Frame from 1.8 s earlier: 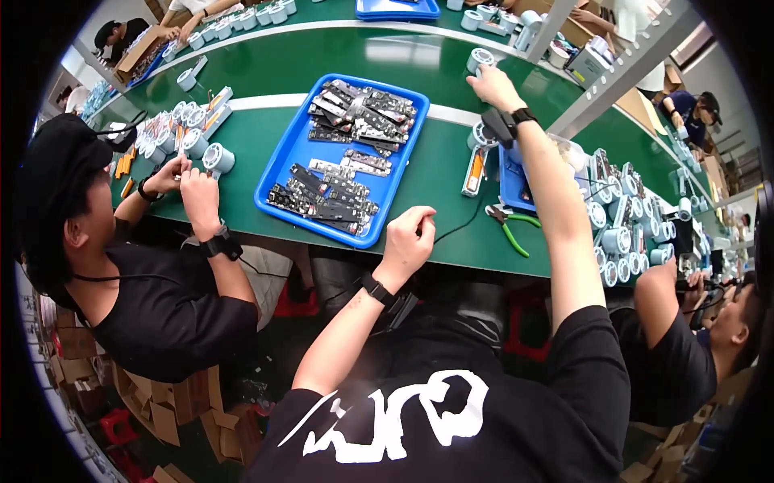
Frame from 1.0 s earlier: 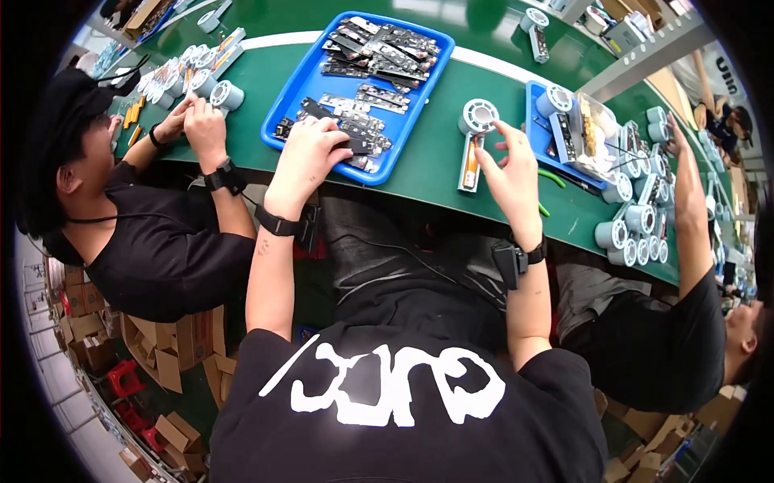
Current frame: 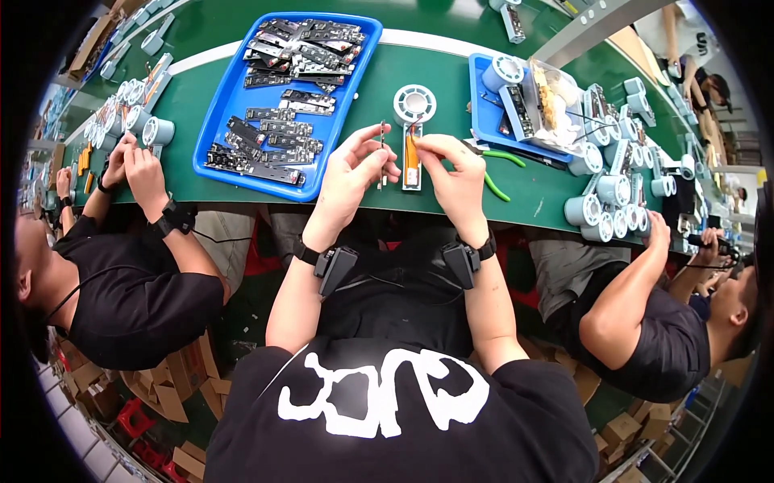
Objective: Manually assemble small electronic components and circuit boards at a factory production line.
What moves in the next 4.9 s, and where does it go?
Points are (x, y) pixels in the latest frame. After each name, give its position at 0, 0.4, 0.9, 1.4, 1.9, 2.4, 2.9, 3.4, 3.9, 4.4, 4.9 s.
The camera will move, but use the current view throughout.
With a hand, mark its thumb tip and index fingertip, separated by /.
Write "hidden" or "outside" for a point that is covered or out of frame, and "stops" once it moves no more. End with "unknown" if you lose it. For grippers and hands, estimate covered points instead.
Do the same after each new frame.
narrow black circuit board: (382, 155) (388, 147) (389, 156) (377, 147) (372, 185) (378, 140) (361, 149) (347, 156) (368, 152) (370, 150) (375, 151)
left hand: (384, 151)/(387, 128) (388, 143)/(391, 119) (391, 150)/(397, 120) (383, 146)/(369, 123) (372, 184)/(364, 177) (381, 146)/(384, 138) (398, 146)/(392, 142) (383, 151)/(383, 145) (368, 144)/(375, 124) (381, 155)/(370, 127) (379, 155)/(382, 126)
right hand: (422, 146)/(420, 139) (423, 120)/(423, 116) (406, 135)/(407, 126) (405, 137)/(407, 129) (407, 134)/(410, 127) (403, 141)/(403, 128) (399, 144)/(400, 137) (396, 148)/(397, 141) (396, 142)/(399, 136) stops

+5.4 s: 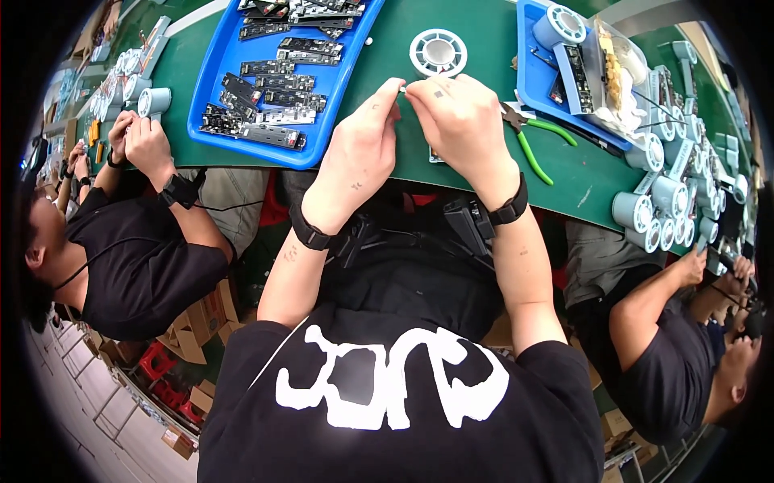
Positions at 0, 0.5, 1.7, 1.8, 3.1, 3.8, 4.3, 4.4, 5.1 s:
narrow black circuit board: hidden hidden (499, 119) (498, 121) (484, 123) (486, 123) (485, 129) (483, 125) (485, 121)
left hand: (388, 118)/(400, 81) (395, 121)/(408, 82) (452, 104)/(458, 89) (453, 104)/(460, 89) (462, 102)/(456, 104) (468, 106)/(460, 103) (462, 108)/(455, 105) (464, 108)/(456, 105) (465, 107)/(461, 102)
right hand: (414, 97)/(415, 93) (420, 96)/(422, 86) (493, 120)/(493, 80) (491, 123)/(491, 82) (473, 142)/(481, 98) (480, 139)/(482, 101) (482, 141)/(473, 109) (481, 140)/(475, 107) (487, 134)/(479, 104)

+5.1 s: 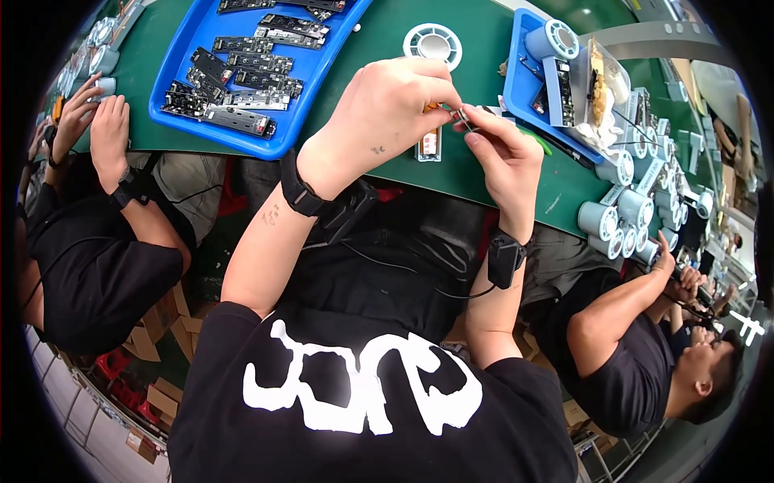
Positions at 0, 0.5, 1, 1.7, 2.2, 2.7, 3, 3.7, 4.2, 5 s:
narrow black circuit board: (467, 123) (469, 116) (482, 120) (471, 118) (471, 115) (467, 115) (466, 113) (464, 118) (457, 113) (458, 95)
left hand: (451, 108)/(447, 103) (442, 108)/(438, 94) (429, 80)/(432, 64) (451, 109)/(450, 99) (450, 106)/(446, 100) (447, 106)/(444, 98) (447, 103)/(450, 93) (449, 112)/(453, 100) (447, 116)/(448, 99) (436, 100)/(423, 79)
right hand: (466, 136)/(463, 106) (468, 130)/(466, 99) (480, 115)/(484, 87) (462, 131)/(477, 102) (461, 131)/(472, 103) (462, 131)/(467, 102) (461, 130)/(465, 100) (470, 134)/(463, 105) (461, 129)/(456, 100) (458, 103)/(451, 80)

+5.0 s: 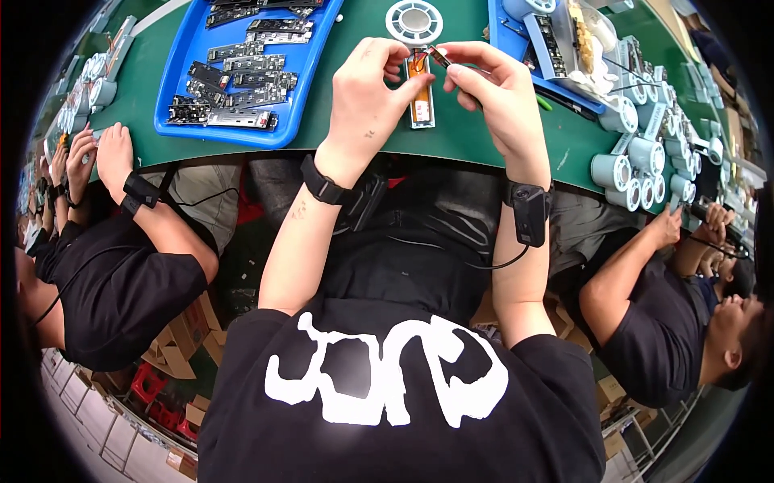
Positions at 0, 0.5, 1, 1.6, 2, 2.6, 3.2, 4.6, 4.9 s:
light blue fan body with orange battery: (417, 51) (417, 51) (417, 51) (412, 47) (416, 45) (419, 43) (421, 33) (418, 35) (426, 36)
narrow black circuit board: (445, 64) (449, 65) (456, 65) (438, 69) (437, 70) (431, 63) (426, 60) (424, 66) (433, 65)
left hand: (426, 73)/(409, 54) (416, 56)/(412, 44) (418, 63)/(422, 49) (403, 67)/(414, 53) (405, 68)/(413, 58) (404, 73)/(414, 58) (405, 86)/(411, 61) (191, 239)/(175, 225) (161, 126)/(147, 114)
right hand: (447, 70)/(436, 51) (448, 72)/(445, 53) (453, 73)/(450, 54) (440, 76)/(437, 61) (438, 76)/(436, 61) (430, 72)/(435, 57) (426, 69)/(431, 58) (411, 62)/(427, 57) (418, 60)/(438, 57)

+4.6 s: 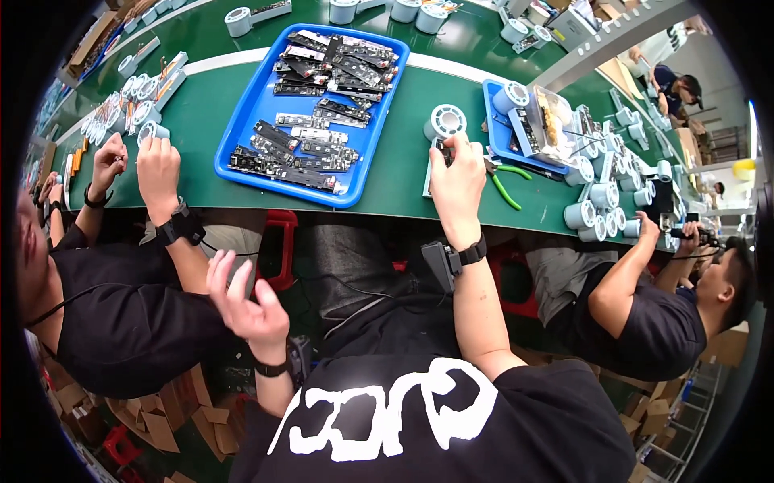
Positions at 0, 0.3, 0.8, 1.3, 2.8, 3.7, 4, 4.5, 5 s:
light blue fan body with orange battery: (444, 130) (448, 131) (447, 135) (446, 143) (440, 144) (442, 144) (441, 143) (443, 1) (467, 24)
narrow black circuit board: (445, 153) (450, 153) (449, 157) (446, 163) (447, 169) (452, 171) (450, 165) (454, 14) (463, 42)
left hand: (247, 277)/(236, 258) (218, 168)/(207, 152) (222, 165)/(216, 150) (224, 167)/(218, 150) (212, 167)/(206, 151) (212, 168)/(207, 151) (212, 174)/(198, 156) (222, 168)/(209, 149) (220, 172)/(209, 154)
right hand: (436, 150)/(447, 147) (440, 150)/(453, 147) (437, 153)/(450, 151) (430, 170)/(449, 149) (441, 193)/(462, 164) (447, 191)/(464, 167) (443, 176)/(458, 152) (442, 18)/(455, 19) (474, 20)/(483, 19)

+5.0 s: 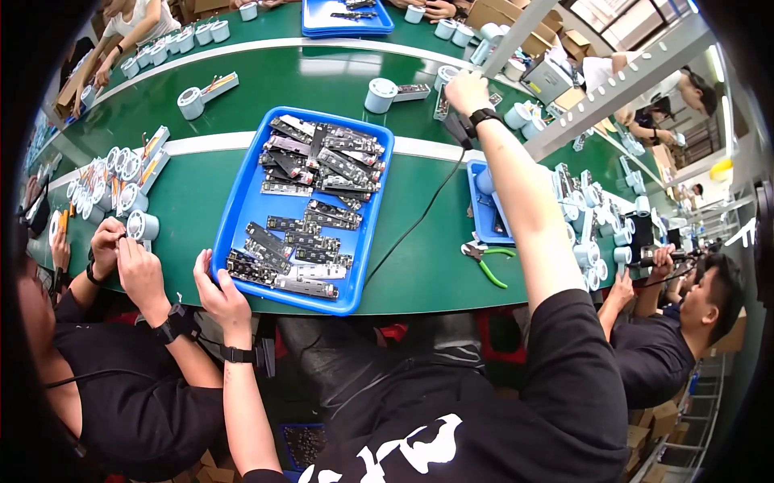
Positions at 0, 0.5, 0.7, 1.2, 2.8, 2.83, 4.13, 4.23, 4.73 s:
light blue fan body with orange battery: (445, 88) (468, 93) (468, 93) (468, 93) (468, 93) (468, 93) hidden hidden hidden
narrow black circuit board: (441, 106) (467, 107) (467, 107) (467, 107) (467, 107) (467, 107) hidden hidden hidden
light blue fan body with orange battery: hidden hidden hidden hidden (440, 205) (440, 212) (413, 253) stops
left hand: (216, 270)/(203, 250) (209, 270)/(199, 250) (207, 283)/(197, 264) (216, 276)/(201, 259) (222, 262)/(209, 246) (222, 261)/(209, 245) (262, 259)/(274, 238) (257, 256)/(269, 232) (232, 270)/(224, 232)
right hand: (452, 84)/(461, 81) (586, 160)/(590, 162) (535, 125)/(540, 114) (542, 120)/(540, 111) (451, 249)/(438, 211) (457, 252)/(440, 219) (437, 315)/(438, 305) (432, 305)/(434, 290) (415, 271)/(411, 264)

